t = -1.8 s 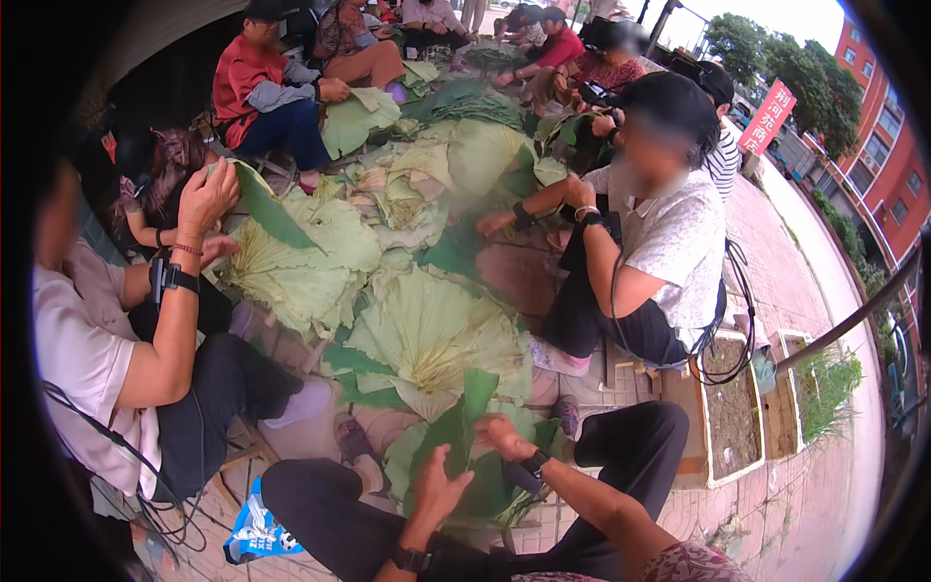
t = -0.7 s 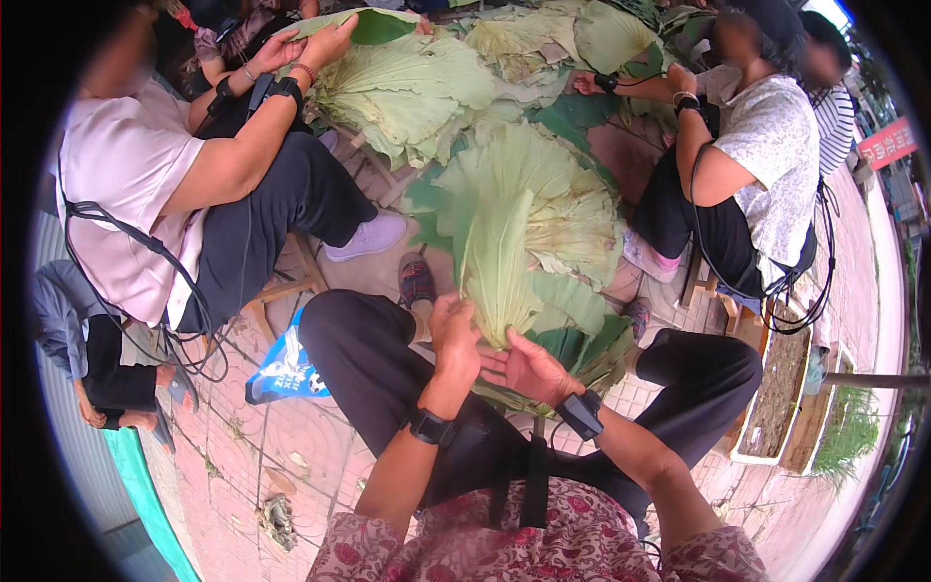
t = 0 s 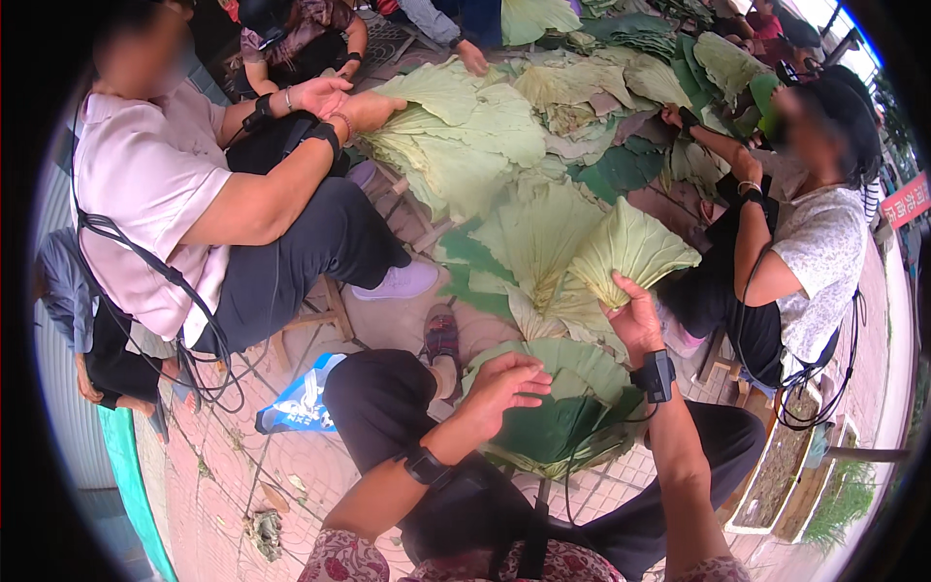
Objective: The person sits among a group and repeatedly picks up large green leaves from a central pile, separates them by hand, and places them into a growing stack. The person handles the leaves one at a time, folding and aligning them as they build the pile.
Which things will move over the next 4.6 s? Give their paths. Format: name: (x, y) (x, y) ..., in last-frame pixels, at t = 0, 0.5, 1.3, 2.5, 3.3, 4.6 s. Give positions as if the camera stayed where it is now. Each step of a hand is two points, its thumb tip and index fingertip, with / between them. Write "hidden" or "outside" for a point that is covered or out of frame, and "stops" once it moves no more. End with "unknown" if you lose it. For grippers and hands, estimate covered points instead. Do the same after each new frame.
stack of lotus leaves: (556, 410) (556, 410) (552, 415) (557, 321) (492, 347) (481, 384)
pale folded lotus leaf: (628, 255) (578, 286) (578, 286) hidden hidden hidden
left hand: (535, 362)/(540, 364) (491, 307)/(496, 309) (514, 317)/(519, 319) (497, 354)/(531, 346) (537, 357)/(529, 339) (488, 405)/(482, 385)
right hand: (615, 277)/(611, 269) (566, 338)/(566, 341) (569, 429)/(591, 442) (603, 343)/(583, 330) (543, 386)/(550, 348) (617, 255)/(616, 264)

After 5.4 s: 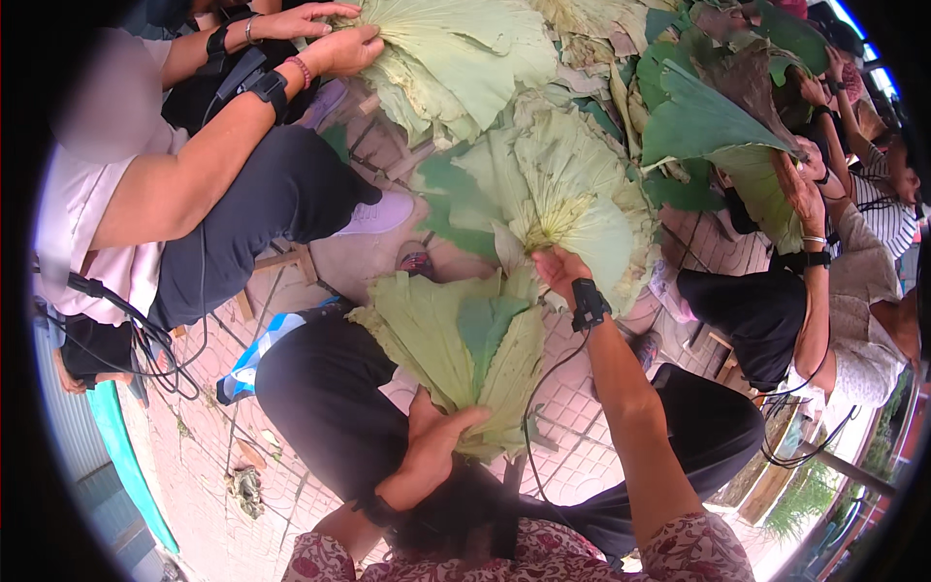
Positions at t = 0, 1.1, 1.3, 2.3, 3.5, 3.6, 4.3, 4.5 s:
stack of lotus leaves: (458, 352) (484, 384) (482, 381) (480, 353) (476, 378) stops
pale green lotus leaf: (585, 236) (603, 291) (603, 291) hidden hidden hidden hidden hidden
small green lotus leaf: hidden (534, 410) (574, 376) (595, 227) (612, 311) (612, 311) hidden hidden
small blue-green lotus leaf: (489, 327) (510, 365) (511, 372) (520, 351) (537, 371) (535, 375) (586, 332) (596, 309)
left hand: (486, 410)/(465, 373) (514, 406)/(505, 379) (500, 404)/(493, 380) (488, 413)/(467, 379) (510, 408)/(501, 375) (507, 406)/(500, 375) (490, 404)/(478, 371) (485, 402)/(477, 374)
right hand: (553, 248)/(546, 248) (556, 392)/(534, 382) (622, 346)/(593, 350) (539, 244)/(551, 221) (524, 446)/(539, 391) (537, 438)/(542, 392) (633, 349)/(625, 342) (655, 323)/(647, 317)

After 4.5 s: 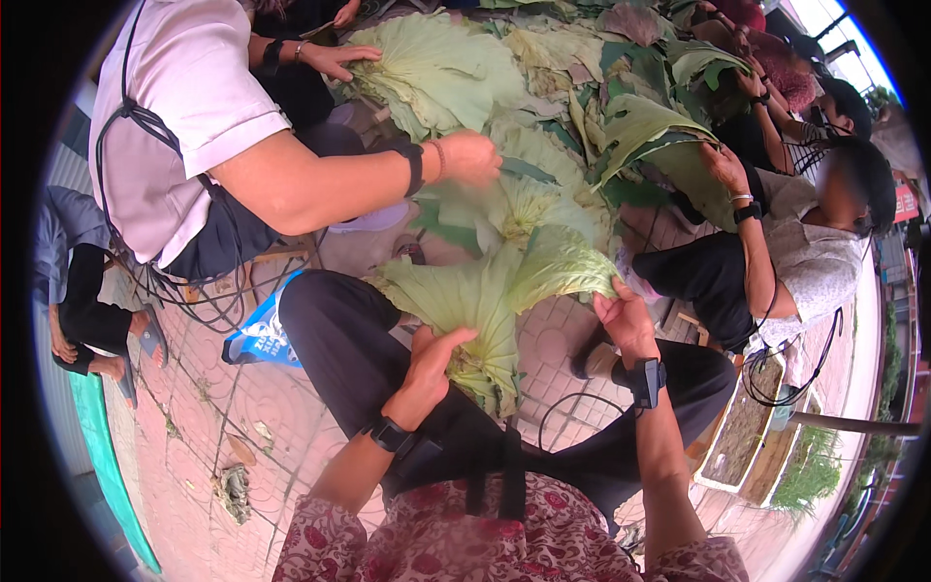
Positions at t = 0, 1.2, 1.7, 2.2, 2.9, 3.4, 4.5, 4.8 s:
stack of lotus leaves: (463, 313) (465, 294) (461, 296) (449, 322) (451, 324) (468, 313) (459, 295) (453, 294)
small blue-green lotus leaf: (561, 266) (541, 202) (541, 202) (541, 202) (541, 202) (541, 202) hidden hidden
large green lotus leaf: (458, 301) (474, 262) (456, 276) (479, 314) (534, 321) (582, 275) (532, 182) (526, 186)
brown-edged lotus leaf: hidden hidden hidden hidden hidden (467, 305) (460, 290) (453, 289)
left hand: (473, 332)/(465, 314) (484, 331)/(474, 315) (473, 309)/(469, 299) (498, 334)/(487, 311) (475, 341)/(472, 326) (483, 350)/(481, 331) stops
right hand: (615, 278)/(608, 275) (532, 254)/(542, 236) (489, 354)/(495, 316) (532, 325)/(516, 335) (552, 310)/(556, 309) (620, 249)/(620, 254) (507, 229)/(514, 212) (528, 255)/(530, 247)

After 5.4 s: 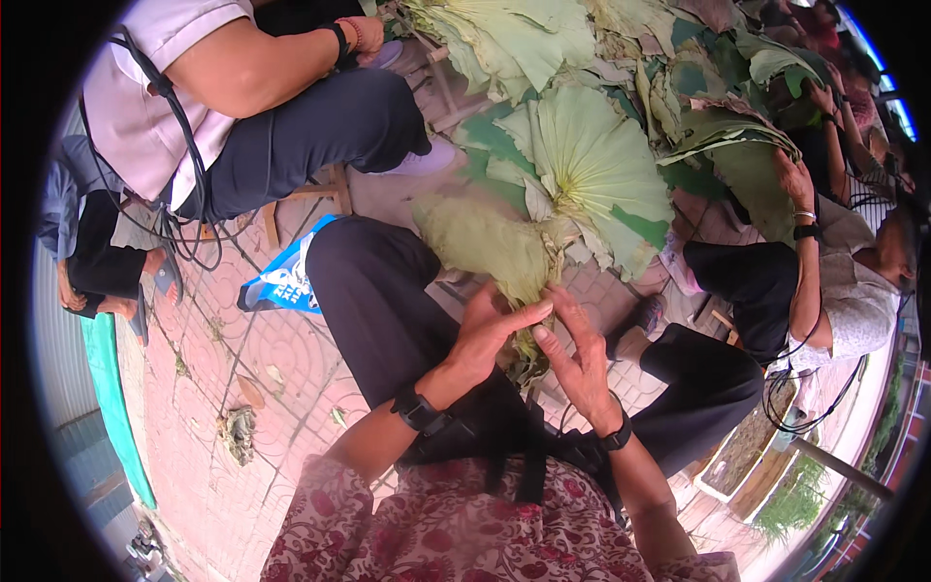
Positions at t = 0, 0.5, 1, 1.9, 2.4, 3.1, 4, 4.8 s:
stack of lotus leaves: (498, 265) (500, 261) (527, 251) (520, 220) (511, 216) (526, 226) (523, 231) (519, 217)
brown-edged lotus leaf: (495, 247) (556, 278) (628, 275) (596, 162) (598, 172) (598, 172) (598, 172) hidden
large yellowish lotus leaf: hidden hidden (529, 243) (531, 187) (512, 189) (557, 253) (653, 205) (599, 159)
left hand: (546, 307)/(539, 277) (542, 330)/(546, 290) (522, 264)/(524, 239) (526, 272)/(521, 243) (532, 255)/(526, 231) (556, 265)/(556, 248) (534, 275)/(535, 251) (534, 280)/(526, 251)
right hand: (539, 335)/(548, 296) (577, 310)/(561, 327) (687, 272)/(674, 276) (601, 189)/(603, 184) (607, 202)/(613, 193) (580, 268)/(580, 251) (712, 189)/(703, 189) (556, 189)/(571, 174)

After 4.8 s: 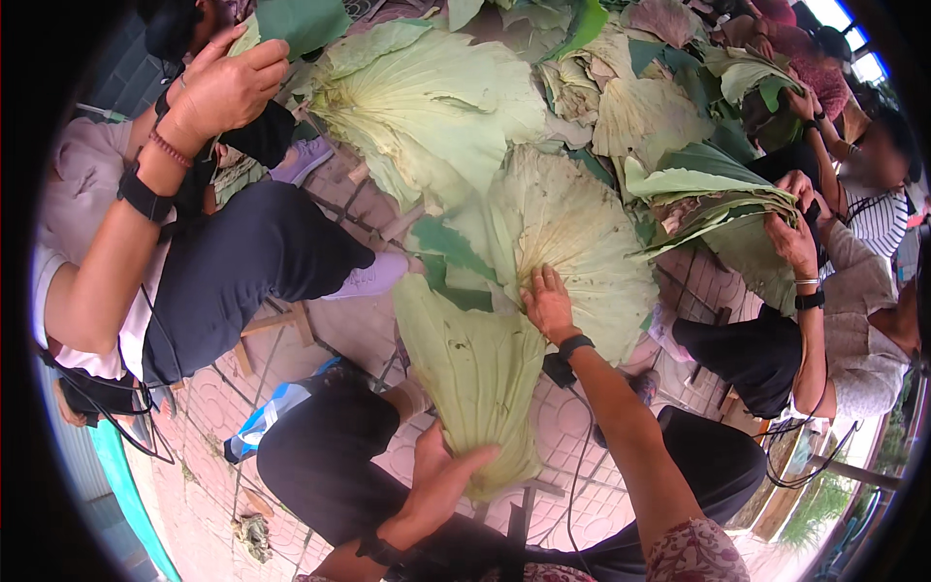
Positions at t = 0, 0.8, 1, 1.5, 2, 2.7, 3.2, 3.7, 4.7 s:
stack of lotus leaves: (473, 378) (482, 382) (477, 369) (502, 380) (516, 421) (502, 399) (494, 383) (493, 382) (480, 371)
large yellowish lotus leaf: (567, 247) (576, 299) (576, 299) (576, 299) (576, 299) (576, 299) hidden hidden hidden
large pale lotus leaf: (470, 368) (477, 368) (472, 357) (502, 363) (561, 420) (624, 265) (585, 244) (571, 245) hidden
two-tone green lotus leaf: hidden hidden hidden hidden hidden (498, 427) (498, 395) (502, 379) (467, 425)
left hand: (496, 451)/(486, 414) (504, 425)/(500, 397) (512, 417)/(515, 393) (550, 452)/(552, 409) (529, 436)/(530, 401) (503, 431)/(495, 401) (489, 435)/(482, 406) (487, 433)/(480, 403) (513, 423)/(510, 388)
right hand: (525, 286)/(539, 265) (558, 424)/(562, 391) (527, 453)/(545, 399) (560, 463)/(567, 410) (581, 420)/(572, 412) (655, 302)/(657, 280) (625, 238)/(628, 226) (551, 301)/(551, 272) (502, 458)/(529, 394)

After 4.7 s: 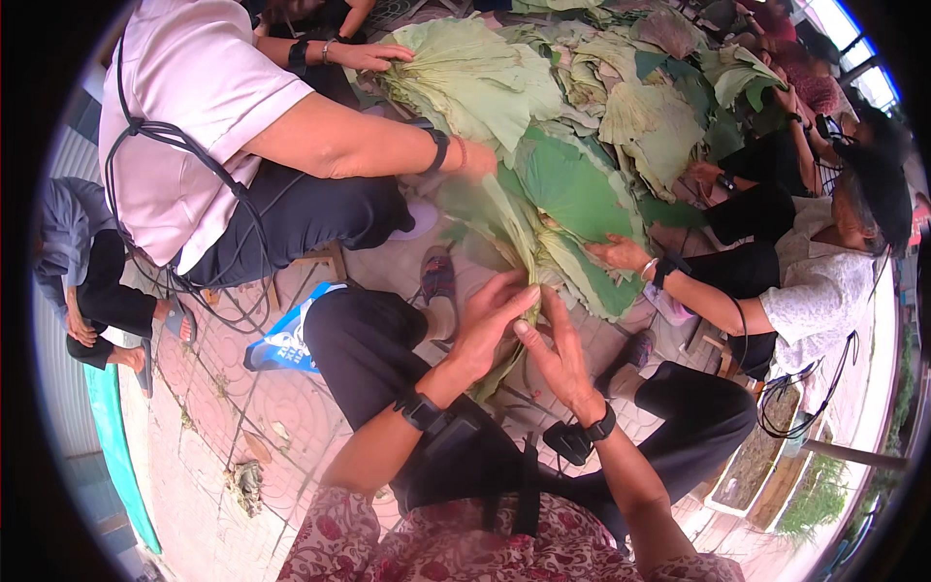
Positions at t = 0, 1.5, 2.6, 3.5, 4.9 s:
stack of lotus leaves: (506, 255) (538, 350) (500, 283) (508, 357) (542, 326)
two-tone green lotus leaf: (506, 240) (696, 181) (580, 201) (580, 201) hidden
green lotus leaf: hidden (542, 338) (497, 253) (551, 320) (582, 192)
left hand: (531, 292)/(528, 278) (526, 340)/(522, 325) (508, 288)/(510, 279) (518, 337)/(518, 311) (523, 349)/(525, 326)
right hand: (521, 326)/(543, 287) (704, 181)/(708, 171) (519, 318)/(525, 287) (589, 306)/(572, 317) (560, 261)/(559, 238)

